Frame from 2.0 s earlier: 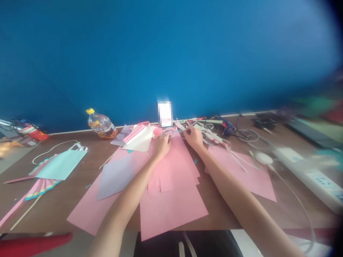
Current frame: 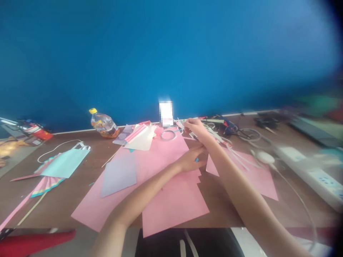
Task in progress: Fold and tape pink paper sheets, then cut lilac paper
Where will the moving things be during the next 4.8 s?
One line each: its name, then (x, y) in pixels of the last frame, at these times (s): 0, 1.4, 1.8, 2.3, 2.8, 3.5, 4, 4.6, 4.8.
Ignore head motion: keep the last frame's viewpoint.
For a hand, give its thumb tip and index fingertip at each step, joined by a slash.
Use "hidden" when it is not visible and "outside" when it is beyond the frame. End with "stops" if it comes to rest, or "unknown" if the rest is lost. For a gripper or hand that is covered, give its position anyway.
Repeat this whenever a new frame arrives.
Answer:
roll of tape: (168, 135) (167, 127) (168, 127) (171, 128) (170, 131) (170, 131) (169, 131) (167, 131) (166, 129)
left hand: (206, 161)/(214, 153) (168, 134)/(170, 135) (169, 135)/(171, 136) (171, 137)/(175, 134) (170, 136)/(175, 132) (172, 135)/(173, 138) (170, 133)/(170, 138) (170, 129)/(169, 134) (160, 126)/(161, 132)
right hand: (182, 123)/(187, 127) (187, 127)/(177, 122) (182, 130)/(176, 121) (182, 128)/(180, 127) (178, 134)/(178, 136) (178, 135)/(179, 138) (176, 135)/(177, 139) (173, 131)/(175, 136) (178, 126)/(177, 131)

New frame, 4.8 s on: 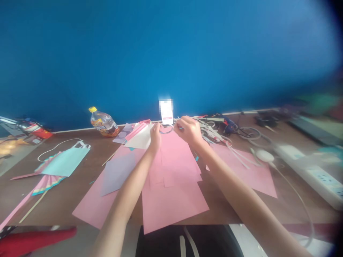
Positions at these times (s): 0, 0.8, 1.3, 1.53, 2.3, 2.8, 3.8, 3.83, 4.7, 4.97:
strip of white tape: (174, 124) (184, 111) (184, 110) (184, 111) (175, 129) (173, 132) stops
left hand: (160, 125)/(161, 131) (159, 131)/(163, 132) (168, 150)/(164, 145) (165, 149)/(165, 142) unknown
right hand: (178, 125)/(177, 130) (186, 112)/(182, 112) (187, 115)/(182, 107) (186, 116)/(182, 108) (176, 130)/(177, 133) (173, 134)/(177, 138) stops

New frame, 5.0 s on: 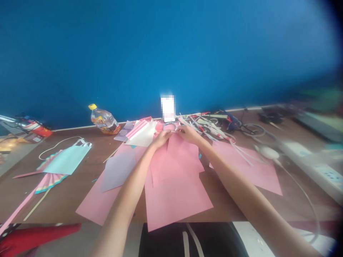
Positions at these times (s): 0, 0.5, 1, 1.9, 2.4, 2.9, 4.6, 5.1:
left hand: (174, 133)/(173, 137) (174, 133)/(172, 137) (174, 132)/(169, 137) (172, 131)/(170, 137) (172, 130)/(171, 137) (172, 129)/(170, 136) (174, 135)/(174, 129) (174, 134)/(174, 129)

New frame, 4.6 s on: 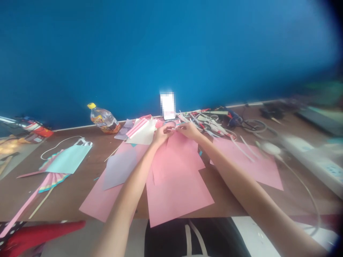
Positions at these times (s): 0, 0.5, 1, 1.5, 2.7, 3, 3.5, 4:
right hand: (176, 128)/(177, 132) (177, 129)/(177, 132) (176, 129)/(178, 133) (176, 129)/(178, 133) (176, 129)/(178, 133) (176, 130)/(178, 134) (177, 133)/(180, 136) (187, 129)/(185, 130)

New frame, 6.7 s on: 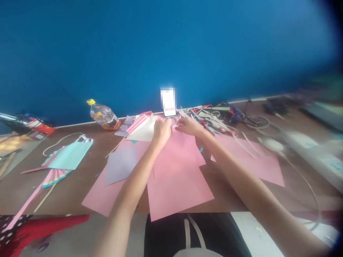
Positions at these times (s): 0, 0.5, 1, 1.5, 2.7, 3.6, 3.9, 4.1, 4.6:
left hand: (168, 126)/(171, 127) (171, 135)/(171, 130) (170, 133)/(169, 130) (170, 127)/(171, 128) (165, 123)/(168, 122) stops
right hand: (178, 128)/(178, 127) (179, 126)/(179, 129) (181, 129)/(180, 131) (186, 126)/(181, 126) (187, 125)/(188, 128) (188, 126)/(189, 127) (187, 123)/(188, 124) (187, 123)/(188, 124) (187, 126)/(188, 127)

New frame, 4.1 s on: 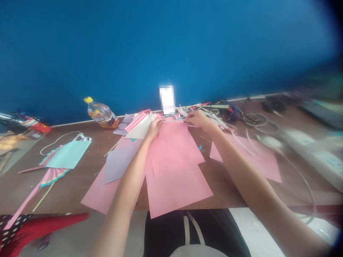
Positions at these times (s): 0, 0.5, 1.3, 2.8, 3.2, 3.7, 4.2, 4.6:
pink paper sheet: (179, 144) (179, 145) (179, 145) (178, 144) (178, 144) (178, 144) (182, 148) (186, 148)
left hand: (164, 121)/(166, 121) (163, 120)/(166, 120) (162, 120)/(166, 120) (163, 120)/(166, 120) (163, 120)/(166, 120) (161, 119)/(165, 119) (171, 126)/(172, 127) (173, 127)/(173, 130)

